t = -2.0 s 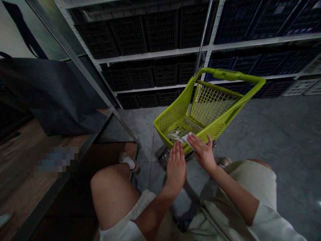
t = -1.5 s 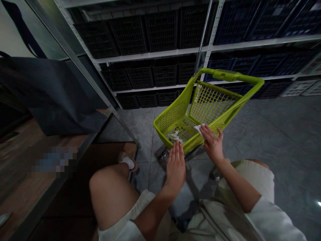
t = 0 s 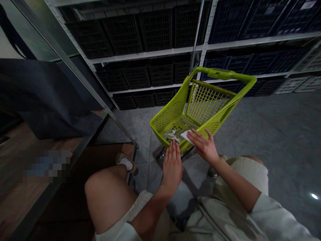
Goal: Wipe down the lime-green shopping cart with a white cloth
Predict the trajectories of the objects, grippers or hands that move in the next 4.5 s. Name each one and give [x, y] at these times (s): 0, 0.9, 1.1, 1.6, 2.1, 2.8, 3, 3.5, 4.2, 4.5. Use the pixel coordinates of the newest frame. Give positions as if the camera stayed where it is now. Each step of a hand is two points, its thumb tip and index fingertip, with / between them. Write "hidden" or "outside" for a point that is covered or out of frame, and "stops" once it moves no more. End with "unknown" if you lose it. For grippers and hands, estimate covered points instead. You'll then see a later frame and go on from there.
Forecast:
folded white cloth: [187, 135] [180, 139] [184, 138] [180, 140] [179, 139] [186, 136] [199, 126] [197, 126] [196, 128] [181, 141]
right hand: [197, 143]/[187, 135] [190, 148]/[180, 139] [196, 144]/[184, 136] [191, 149]/[179, 141] [189, 150]/[178, 142] [199, 142]/[187, 134] [205, 137]/[196, 126] [206, 135]/[196, 125] [202, 140]/[192, 128] [196, 147]/[182, 140]

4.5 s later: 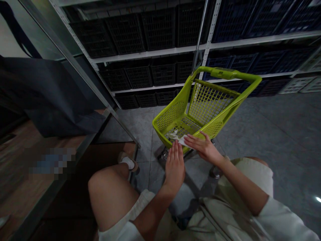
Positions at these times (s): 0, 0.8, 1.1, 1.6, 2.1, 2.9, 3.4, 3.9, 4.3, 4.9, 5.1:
folded white cloth: [183, 140] [201, 125] [182, 140] [182, 138] [183, 138] [185, 137] [181, 139] [183, 138] [202, 125] [200, 125] [184, 137]
right hand: [198, 146]/[184, 139] [208, 137]/[200, 125] [194, 150]/[182, 141] [193, 150]/[181, 141] [193, 149]/[184, 139] [198, 145]/[188, 137] [191, 151]/[179, 142] [194, 149]/[183, 138] [208, 135]/[200, 124] [207, 135]/[198, 125] [192, 147]/[181, 139]

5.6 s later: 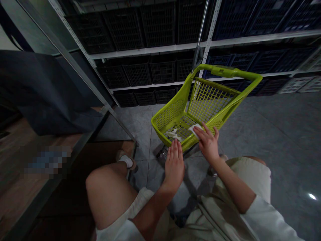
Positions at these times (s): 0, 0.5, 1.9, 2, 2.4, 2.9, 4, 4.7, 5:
lime-green shopping cart: [198, 110] [198, 111] [197, 111] [197, 110] [198, 110] [198, 111] [196, 112] [187, 117] [185, 116]
folded white cloth: [195, 129] [202, 124] [181, 137] [188, 134] [180, 137] [186, 134] [200, 123] [179, 130] [219, 109]
left hand: [177, 158]/[179, 143] [178, 158]/[179, 143] [177, 159]/[178, 143] [177, 159]/[178, 143] [177, 158]/[178, 143] [177, 158]/[179, 142] [172, 156]/[175, 141] [179, 149]/[176, 132] [176, 146]/[175, 130]
right hand: [200, 139]/[191, 130] [207, 134]/[199, 124] [190, 149]/[179, 140] [199, 142]/[188, 133] [191, 148]/[180, 138] [194, 145]/[184, 134] [206, 132]/[198, 123] [189, 139]/[179, 131] [224, 120]/[216, 110]

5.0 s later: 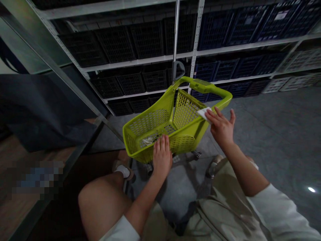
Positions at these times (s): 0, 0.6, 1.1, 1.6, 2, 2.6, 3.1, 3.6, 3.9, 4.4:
folded white cloth: [204, 113] [194, 120] [180, 133] [179, 135] [209, 113] [193, 124] [181, 133] [178, 133] [202, 115] [182, 132]
left hand: [169, 151]/[167, 136] [172, 149]/[169, 135] [175, 149]/[174, 136] [177, 150]/[177, 137] stops
right hand: [210, 123]/[202, 114] [200, 125]/[190, 118] [187, 135]/[178, 130] [188, 137]/[179, 130] [216, 118]/[207, 111] [203, 127]/[193, 121] [190, 137]/[181, 130] [185, 141]/[176, 135] [210, 122]/[200, 116] [190, 139]/[179, 134]

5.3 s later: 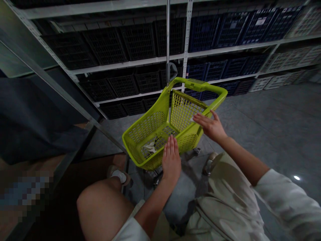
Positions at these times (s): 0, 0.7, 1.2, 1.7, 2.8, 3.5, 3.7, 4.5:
folded white cloth: [193, 118] [197, 115] [176, 135] [181, 131] [202, 111] [202, 111] [180, 130] [176, 134]
right hand: [203, 125]/[191, 120] [206, 123]/[194, 117] [187, 142]/[174, 136] [190, 139]/[178, 131] [209, 121]/[199, 114] [208, 120]/[199, 113] [190, 138]/[179, 131] [186, 144]/[172, 136]

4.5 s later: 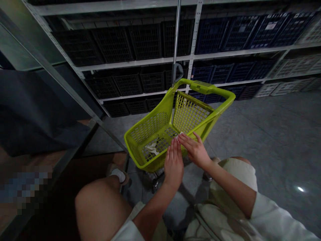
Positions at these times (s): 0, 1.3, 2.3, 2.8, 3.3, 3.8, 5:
folded white cloth: [180, 136] [180, 136] [204, 117] [179, 138] [180, 135] [204, 118] [206, 116]
right hand: [189, 147]/[176, 138] [189, 147]/[177, 138] [212, 125]/[200, 119] [195, 143]/[179, 138] [189, 145]/[177, 136] [207, 128]/[198, 120] [213, 127]/[203, 119]

